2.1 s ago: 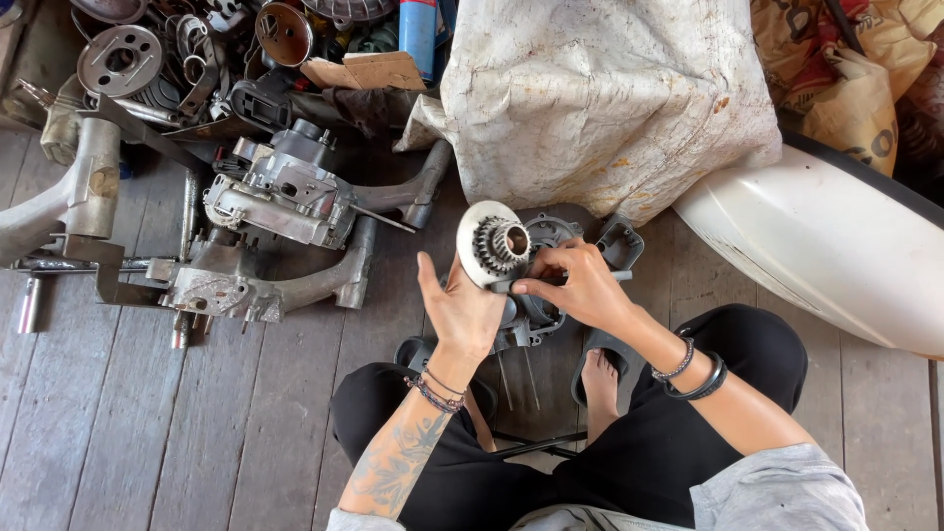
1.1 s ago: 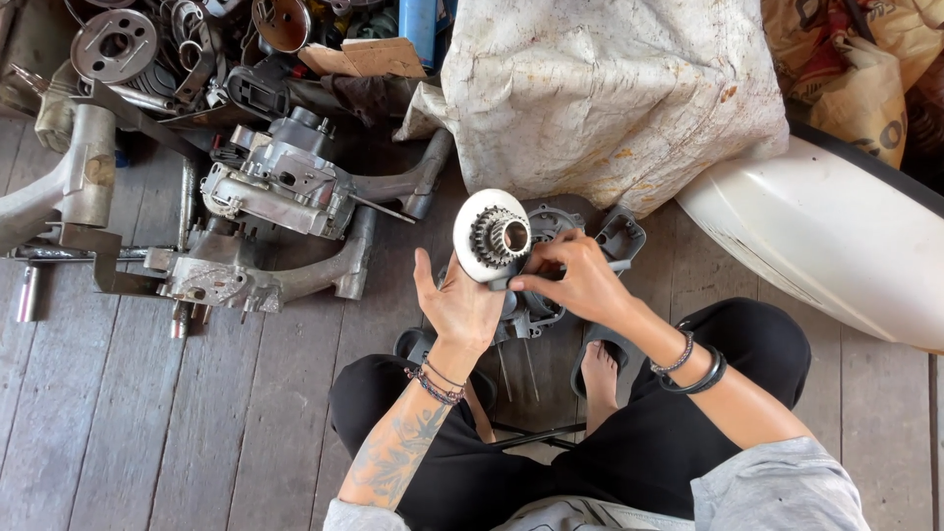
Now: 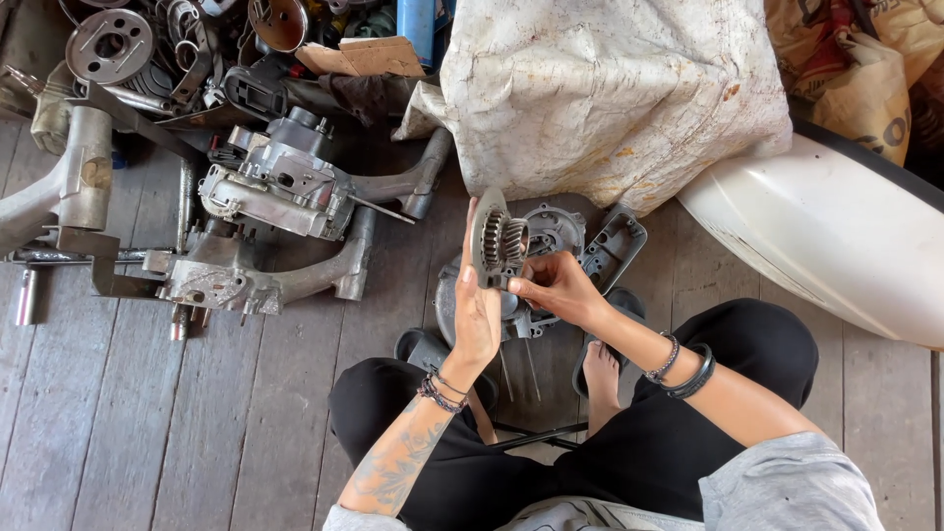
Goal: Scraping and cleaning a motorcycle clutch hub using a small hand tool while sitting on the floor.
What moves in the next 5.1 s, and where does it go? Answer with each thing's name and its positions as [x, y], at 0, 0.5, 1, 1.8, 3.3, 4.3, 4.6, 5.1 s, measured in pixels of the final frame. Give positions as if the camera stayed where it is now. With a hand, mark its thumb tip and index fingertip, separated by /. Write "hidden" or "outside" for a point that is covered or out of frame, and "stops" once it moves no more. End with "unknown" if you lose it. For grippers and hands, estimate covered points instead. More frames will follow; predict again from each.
metal clutch hub with gears: [499, 239] [497, 236] [510, 243] [495, 242] [546, 285] [553, 283] [548, 282] [517, 265]
flat dark metal scraper tool: [534, 276] [530, 273] [540, 273] [578, 244] [598, 242] [599, 247] [625, 208] [567, 226]
left hand: [470, 265]/[473, 207] [471, 263]/[470, 206] [470, 265]/[477, 214] [446, 243]/[479, 224] [513, 268]/[530, 273] [515, 259]/[542, 251] [517, 254]/[544, 258] [472, 235]/[483, 258]
right hand: [505, 285]/[522, 303] [504, 276]/[522, 298] [508, 275]/[532, 295] [544, 251]/[575, 254] [549, 267]/[593, 245] [547, 269]/[593, 247] [569, 223]/[611, 214] [545, 246]/[548, 256]

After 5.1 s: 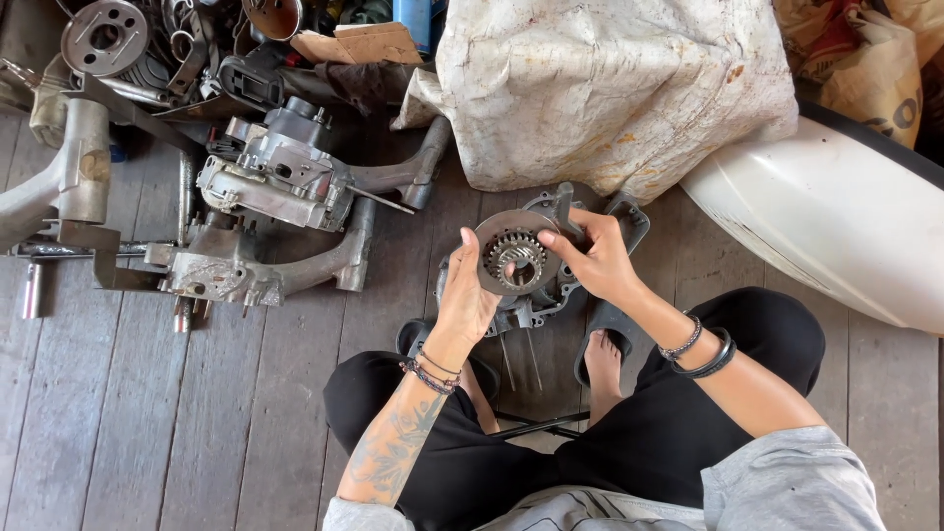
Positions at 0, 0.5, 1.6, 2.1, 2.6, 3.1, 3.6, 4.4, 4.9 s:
metal clutch hub with gears: [515, 254] [572, 259] [792, 191] [608, 269] [580, 204] [605, 244] [582, 259] [573, 260] [580, 266]
flat dark metal scraper tool: [565, 214] [617, 195] outside [650, 188] [685, 201] [690, 234] [663, 232] [636, 239] [637, 240]
left hand: [469, 224]/[480, 247] [540, 230]/[533, 235] [671, 216]/[632, 264] [621, 207]/[577, 256] [532, 183]/[540, 202] [555, 232]/[568, 231] [551, 231]/[592, 210] [523, 236]/[583, 224] [541, 242]/[597, 217]
right hand: [543, 235]/[546, 245] [592, 203]/[610, 242] [901, 136]/[865, 193] [609, 204]/[625, 228] [717, 200]/[673, 237] [680, 235]/[668, 244] [644, 228]/[645, 237] [599, 241]/[610, 234] [600, 249]/[610, 236]

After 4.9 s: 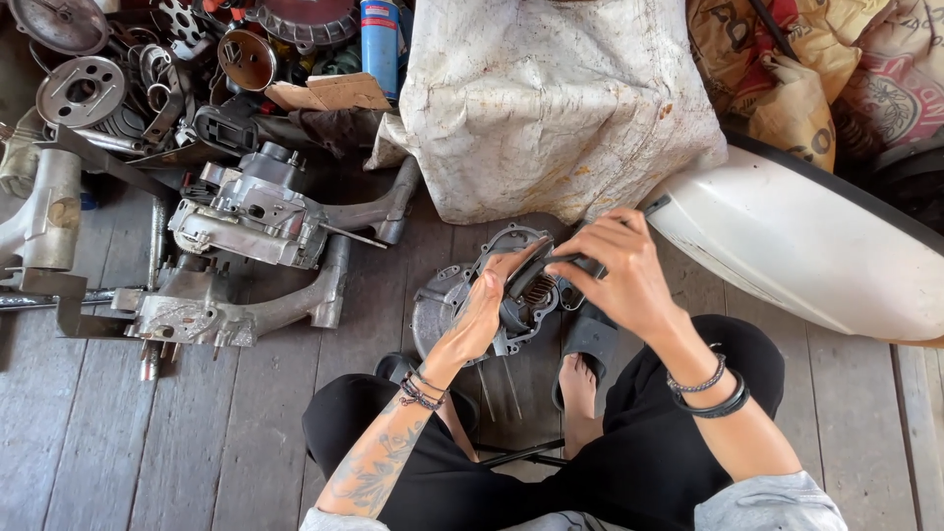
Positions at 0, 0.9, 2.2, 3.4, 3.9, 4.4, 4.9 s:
metal clutch hub with gears: [528, 283] [514, 282] [538, 281] [532, 306] stops
flat dark metal scraper tool: [581, 258] [585, 246] [622, 192] [610, 260] [626, 240] [648, 238] [649, 239]
left hand: [489, 262]/[543, 239] [463, 272]/[524, 242] [488, 248]/[525, 240] [483, 292]/[541, 260] [481, 273]/[540, 250] [503, 285]/[541, 277] [506, 289]/[540, 277]
right hand: [549, 268]/[556, 255] [544, 256]/[555, 245] [630, 197]/[623, 204] [538, 293]/[565, 269] [537, 291]/[580, 261] [540, 282]/[580, 257] [539, 280]/[586, 255]

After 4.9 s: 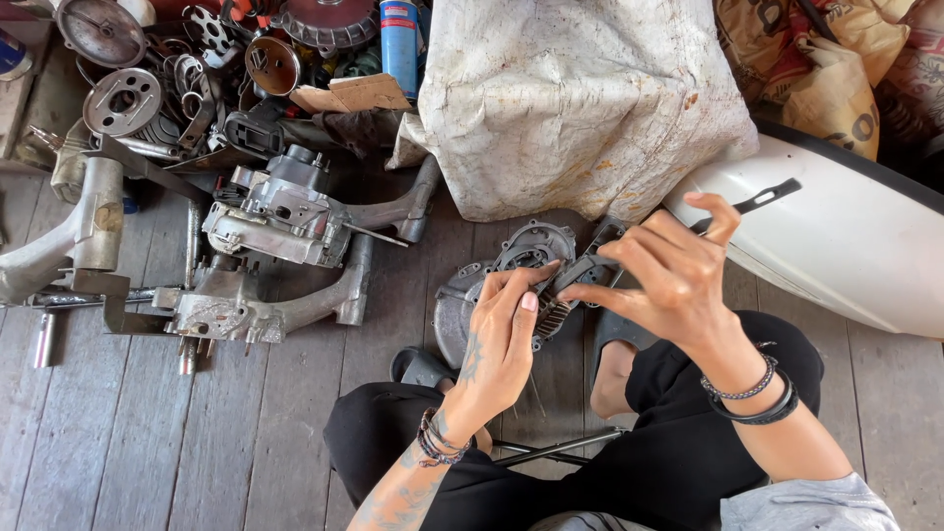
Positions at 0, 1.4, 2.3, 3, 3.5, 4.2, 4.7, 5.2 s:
metal clutch hub with gears: [549, 305] [554, 312] [545, 302] [554, 301] [539, 300] [561, 293] [580, 279] [577, 275]
flat dark metal scraper tool: [673, 239] [641, 243] [630, 233] [609, 259] [633, 230] [657, 256] [682, 228] [682, 232]
left hand: [525, 291]/[559, 278] [512, 288]/[559, 281] [497, 277]/[540, 283] [517, 309]/[561, 247] [499, 309]/[546, 249] [494, 280]/[542, 269] [535, 323]/[531, 271] [523, 315]/[520, 267]
right hand: [559, 281]/[607, 256] [569, 280]/[606, 252] [588, 235]/[606, 236] [563, 284]/[585, 259] [581, 255]/[607, 237] [600, 249]/[592, 264] [625, 225]/[620, 251] [626, 227]/[620, 254]

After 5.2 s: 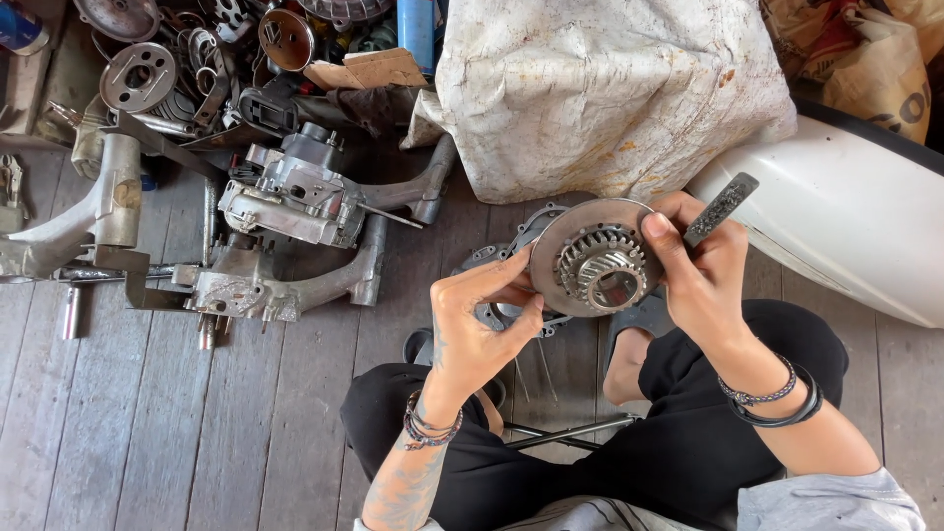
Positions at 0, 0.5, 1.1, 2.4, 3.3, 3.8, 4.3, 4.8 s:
metal clutch hub with gears: [597, 261] [594, 263] [588, 264] [569, 261] [546, 242] [549, 245] [546, 248] [539, 247]
flat dark metal scraper tool: [711, 218] [704, 219] [696, 219] [650, 204] [698, 217] [694, 227] [698, 227] [703, 225]
left hand: [540, 302]/[538, 252] [526, 297]/[536, 255] [529, 293]/[536, 259] [533, 274]/[529, 316] [509, 282]/[538, 276] [520, 284]/[526, 314] [515, 292]/[527, 313] [509, 292]/[524, 307]
right hand: [651, 211]/[643, 241] [646, 214]/[637, 239] [643, 215]/[632, 240] [628, 236]/[620, 196] [556, 302]/[613, 255] [554, 310]/[615, 266] [557, 308]/[612, 258] [566, 296]/[617, 254]

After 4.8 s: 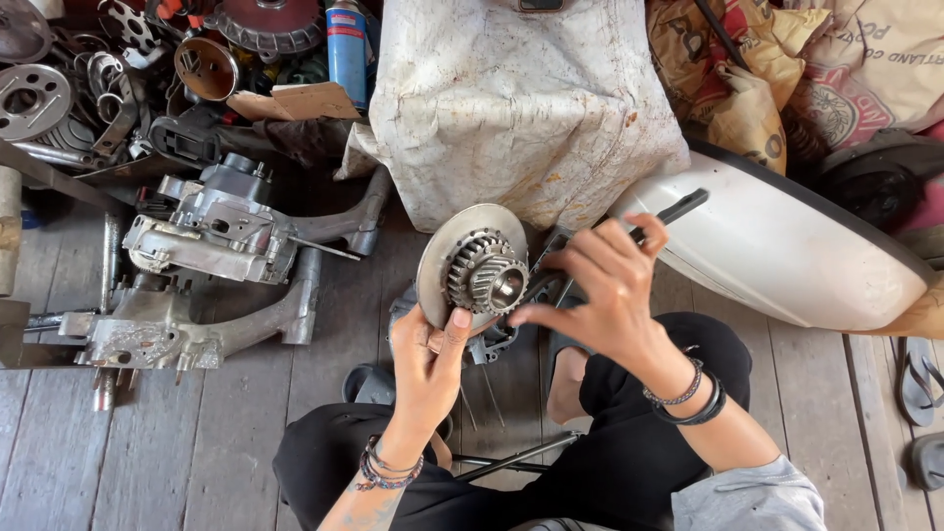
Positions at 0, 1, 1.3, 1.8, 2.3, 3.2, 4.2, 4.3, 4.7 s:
left hand: [449, 316]/[465, 331] [458, 314]/[471, 328] [461, 310]/[472, 324] [460, 303]/[463, 336] [453, 305]/[462, 332] [460, 303]/[463, 337] [480, 308]/[453, 340] [488, 314]/[470, 331] [492, 316]/[483, 301]
right hand: [504, 316]/[548, 274] [499, 330]/[543, 283] [499, 330]/[545, 282] [500, 320]/[547, 274] [504, 307]/[549, 264] [490, 335]/[543, 288] [502, 322]/[548, 274] [505, 301]/[552, 264] [500, 327]/[540, 271]

